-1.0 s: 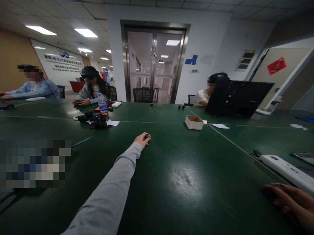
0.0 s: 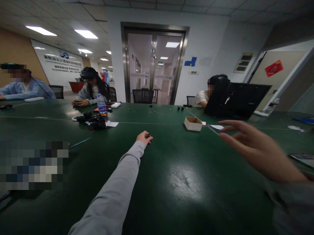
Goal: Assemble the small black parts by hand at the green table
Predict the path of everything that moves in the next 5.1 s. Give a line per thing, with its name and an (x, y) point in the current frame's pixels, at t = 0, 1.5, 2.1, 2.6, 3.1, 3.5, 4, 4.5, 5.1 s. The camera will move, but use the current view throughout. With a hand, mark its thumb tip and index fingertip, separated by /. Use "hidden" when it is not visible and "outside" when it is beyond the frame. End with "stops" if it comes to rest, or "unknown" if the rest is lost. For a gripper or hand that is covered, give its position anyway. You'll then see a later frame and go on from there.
left hand: (152, 137)/(150, 136) (149, 132)/(148, 135) (149, 132)/(147, 137) (149, 132)/(148, 138) (152, 135)/(150, 134) stops

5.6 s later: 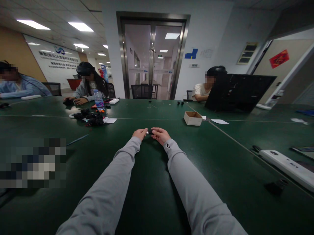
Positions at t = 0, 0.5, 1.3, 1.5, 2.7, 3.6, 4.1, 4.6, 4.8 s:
left hand: (147, 129)/(145, 136) (147, 127)/(145, 136) (150, 133)/(154, 131) (152, 134)/(155, 133) (148, 131)/(148, 129) (148, 131)/(147, 126) (147, 130)/(149, 129) stops

